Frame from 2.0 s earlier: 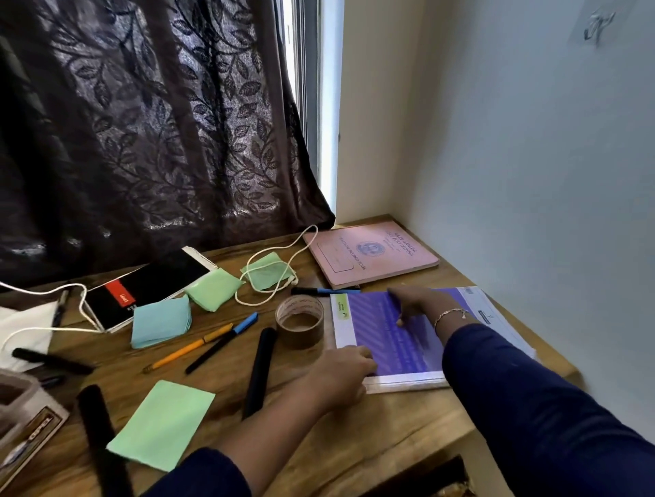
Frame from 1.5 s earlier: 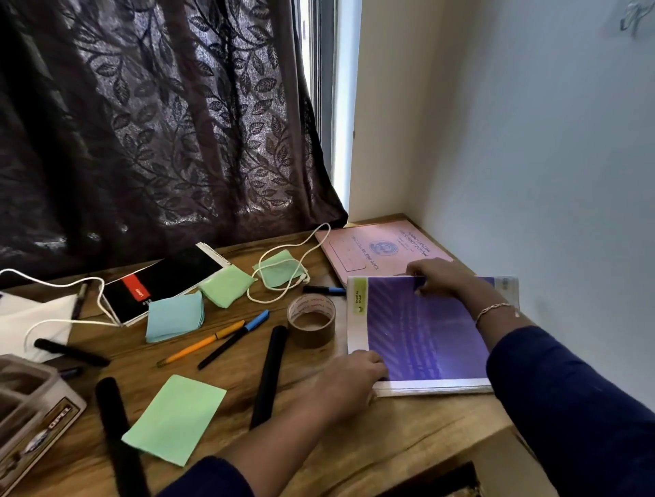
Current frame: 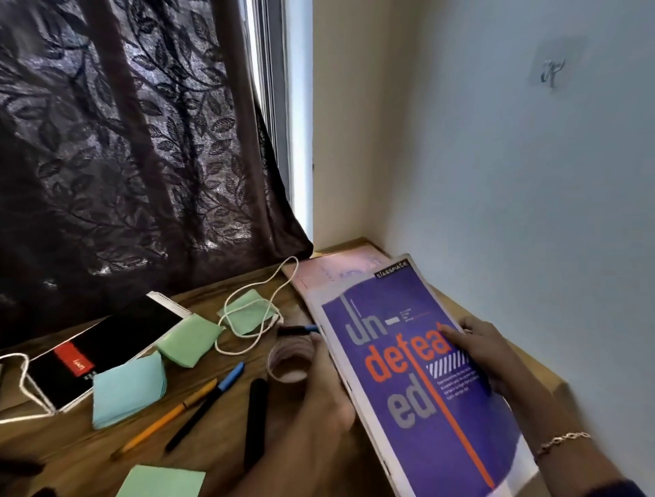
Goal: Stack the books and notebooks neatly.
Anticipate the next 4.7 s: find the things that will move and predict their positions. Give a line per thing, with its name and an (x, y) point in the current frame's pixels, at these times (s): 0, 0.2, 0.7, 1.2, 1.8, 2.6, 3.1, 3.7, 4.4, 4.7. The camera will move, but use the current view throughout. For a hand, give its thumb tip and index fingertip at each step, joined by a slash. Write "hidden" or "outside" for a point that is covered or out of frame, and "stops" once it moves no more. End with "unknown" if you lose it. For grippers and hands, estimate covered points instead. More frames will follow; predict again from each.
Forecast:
purple Classmate notebook: (422, 387) (435, 392) (378, 313) stops
pink practical record book: (338, 271) (338, 271) (338, 271) (359, 273) (371, 252) (463, 336) (454, 393) (324, 345) stops
left hand: (325, 330)/(365, 332) (380, 371)/(383, 367) (338, 297)/(335, 297) (331, 289)/(323, 287) (320, 243)/(335, 253) (403, 364)/(399, 379) (393, 423)/(383, 419) (337, 386)/(321, 375) (117, 356)/(96, 362) (108, 344)/(95, 367)
right hand: (435, 328)/(442, 337) (444, 340)/(451, 344) (445, 332)/(459, 333) (375, 286)/(372, 294) (400, 260)/(400, 253) (490, 306)/(473, 304) (478, 371)/(466, 366) (393, 381)/(382, 359) (191, 329)/(184, 310) (179, 301)/(176, 307)

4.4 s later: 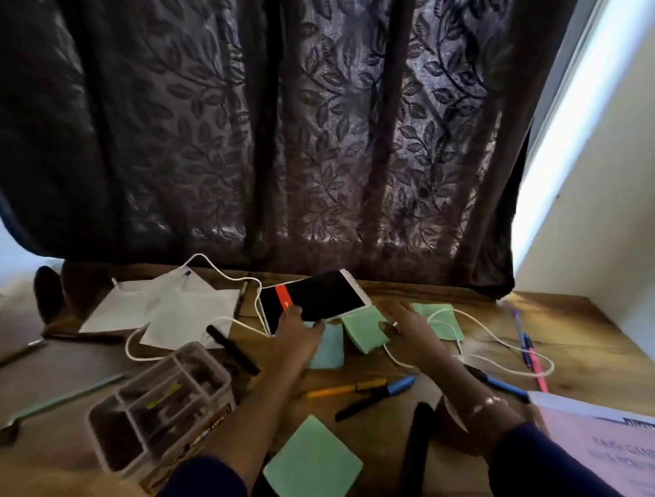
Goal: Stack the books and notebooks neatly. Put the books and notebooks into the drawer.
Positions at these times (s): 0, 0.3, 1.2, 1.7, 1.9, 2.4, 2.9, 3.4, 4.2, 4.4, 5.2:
purple Classmate notebook: (594, 412) (594, 412) (594, 412) (594, 412) (594, 412) (594, 412) (594, 412) outside outside (642, 363) (618, 377)
pink practical record book: (606, 453) (606, 453) (606, 453) (606, 453) (606, 453) (606, 453) (606, 453) outside outside outside outside
black Luxor spiral notepad: (314, 300) (314, 300) (319, 268) (415, 294) (504, 360) outside outside outside outside outside outside
left hand: (322, 318)/(305, 313) (313, 303)/(297, 314) (302, 307)/(298, 299) (372, 271)/(371, 265) (444, 348)/(452, 342) outside outside outside outside outside/(625, 440) outside
right hand: (381, 323)/(378, 302) (371, 290)/(365, 294) (352, 278)/(360, 264) (474, 273)/(474, 245) (570, 298)/(563, 287) outside outside outside outside outside outside

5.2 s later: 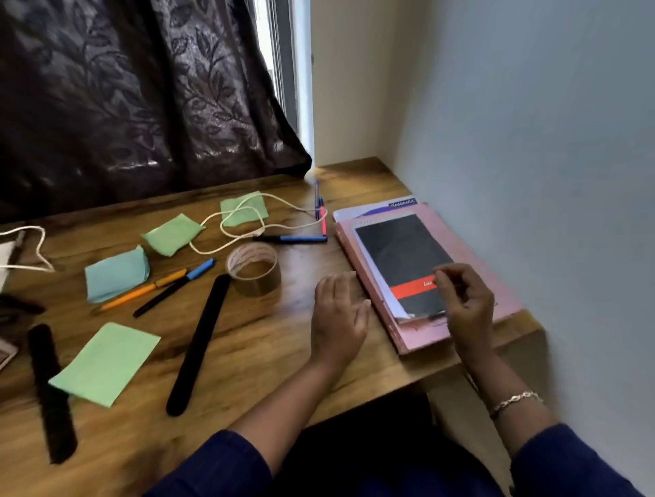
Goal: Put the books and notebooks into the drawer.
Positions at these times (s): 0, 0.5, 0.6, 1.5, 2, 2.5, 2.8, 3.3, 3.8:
wooden desk drawer: hidden (326, 437) (326, 437) (327, 463) outside outside outside outside outside
left hand: (365, 299)/(353, 277) (384, 459)/(386, 453) (353, 455)/(357, 452) outside outside outside outside outside (385, 320)/(367, 322)
right hand: (439, 273)/(431, 273) (444, 375)/(436, 390) (425, 395)/(414, 402) (424, 431)/(396, 426) (475, 455)/(479, 431) outside outside outside (517, 319)/(502, 291)

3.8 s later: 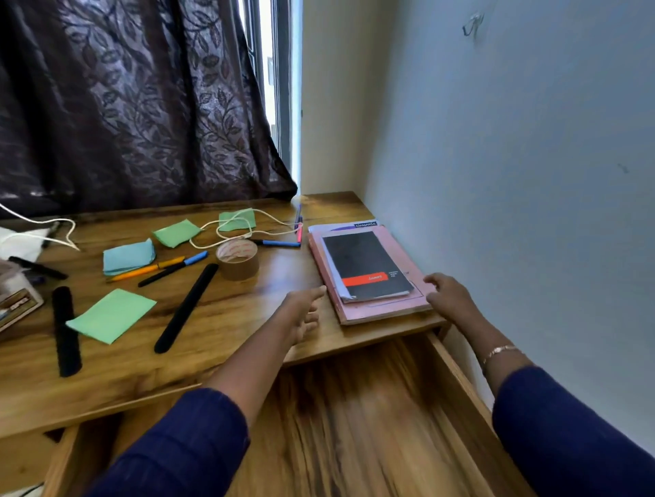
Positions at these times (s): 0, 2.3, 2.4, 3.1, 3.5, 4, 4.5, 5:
purple Classmate notebook: (346, 225) hidden hidden (187, 413) (184, 413) (181, 419) (181, 419) hidden
pink practical record book: (368, 275) hidden hidden outside outside outside stops
black Luxor spiral notepad: (365, 264) hidden hidden outside outside outside stops
wooden desk drawer: (317, 436) (317, 436) (317, 436) (317, 436) (317, 436) (317, 436) outside (318, 455)

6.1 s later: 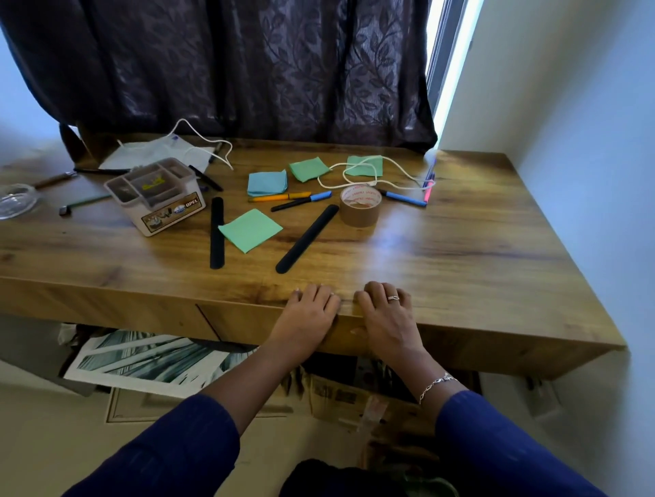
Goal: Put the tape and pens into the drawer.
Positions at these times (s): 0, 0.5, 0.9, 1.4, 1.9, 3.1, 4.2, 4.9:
brown packing tape roll: (360, 205) (360, 205) (360, 205) (360, 203) (382, 207) (523, 267) hidden hidden
left hand: (317, 323)/(326, 304) (350, 249)/(337, 241) (342, 209)/(336, 187) (351, 212)/(344, 178) (378, 214)/(373, 181) (488, 271)/(491, 235) (195, 165)/(186, 151) (73, 191)/(66, 186)
right hand: (354, 338)/(363, 301) (353, 268)/(360, 263) (353, 211)/(359, 203) (354, 216)/(356, 212) (372, 218)/(369, 215) (491, 254)/(508, 228) (222, 191)/(216, 171) (145, 150)/(138, 146)

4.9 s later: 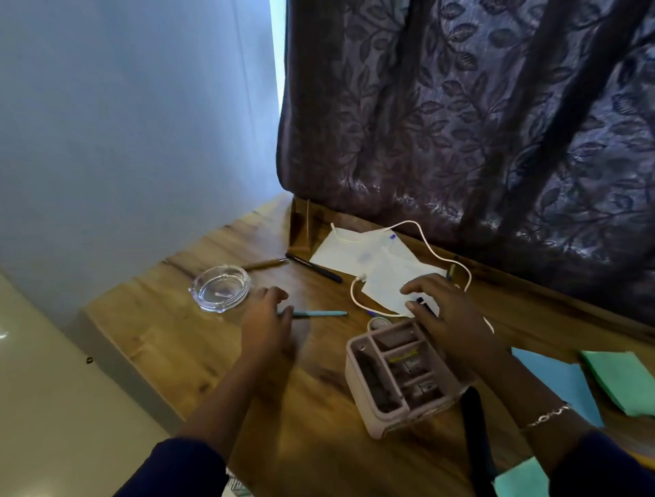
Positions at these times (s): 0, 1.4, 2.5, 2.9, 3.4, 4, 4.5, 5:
small clear tape roll: (380, 325) (432, 298) outside outside hidden hidden hidden hidden
left hand: (290, 306)/(285, 296) (388, 315)/(389, 298) outside outside outside outside (501, 488)/(488, 438) (492, 440)/(455, 410)
right hand: (406, 300)/(398, 293) (413, 304)/(412, 278) outside outside outside outside (529, 464)/(519, 445) (619, 492)/(605, 489)

